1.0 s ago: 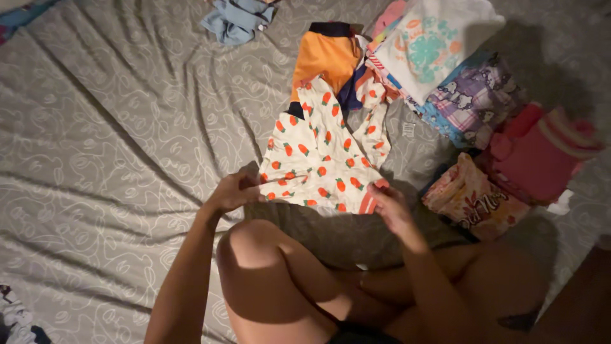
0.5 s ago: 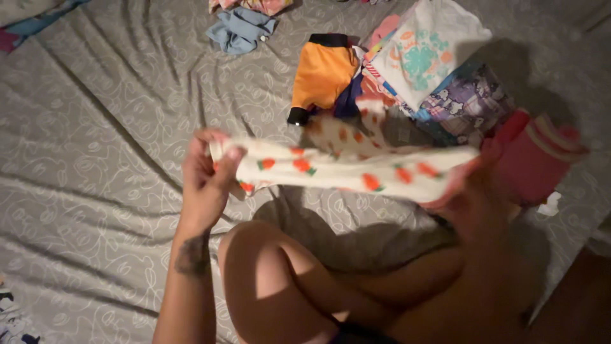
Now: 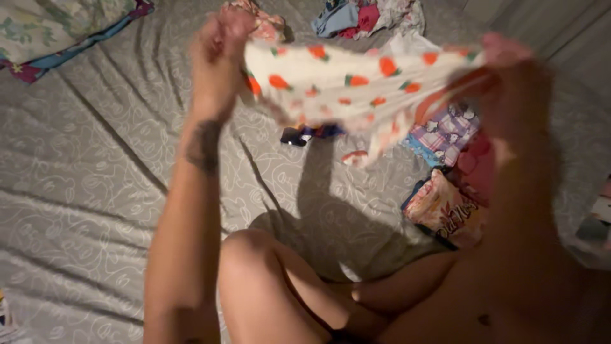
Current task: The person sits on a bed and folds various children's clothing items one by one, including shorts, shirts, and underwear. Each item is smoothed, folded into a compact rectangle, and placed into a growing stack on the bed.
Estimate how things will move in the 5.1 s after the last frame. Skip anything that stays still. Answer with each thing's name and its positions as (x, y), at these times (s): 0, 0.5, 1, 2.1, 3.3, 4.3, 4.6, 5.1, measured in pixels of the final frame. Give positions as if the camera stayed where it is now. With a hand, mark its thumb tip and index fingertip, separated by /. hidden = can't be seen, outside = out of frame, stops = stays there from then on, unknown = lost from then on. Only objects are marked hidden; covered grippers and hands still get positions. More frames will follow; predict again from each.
white long-sleeved shirt with orange carrot print: (355, 88) (333, 171) (335, 174) (338, 178) (331, 180) (337, 195) stops
left hand: (243, 31)/(253, 28) (267, 192)/(276, 188) (274, 200)/(282, 183) (309, 148)/(304, 138) (282, 180)/(285, 176) (285, 186)/(287, 183) (311, 167)/(308, 162) (355, 148)/(343, 141)
right hand: (481, 63)/(472, 60) (387, 207)/(385, 198) (386, 217)/(384, 207) (375, 212)/(374, 204) (366, 215)/(367, 210) (390, 203)/(393, 198) (387, 206)/(385, 196) (386, 198)/(385, 203)

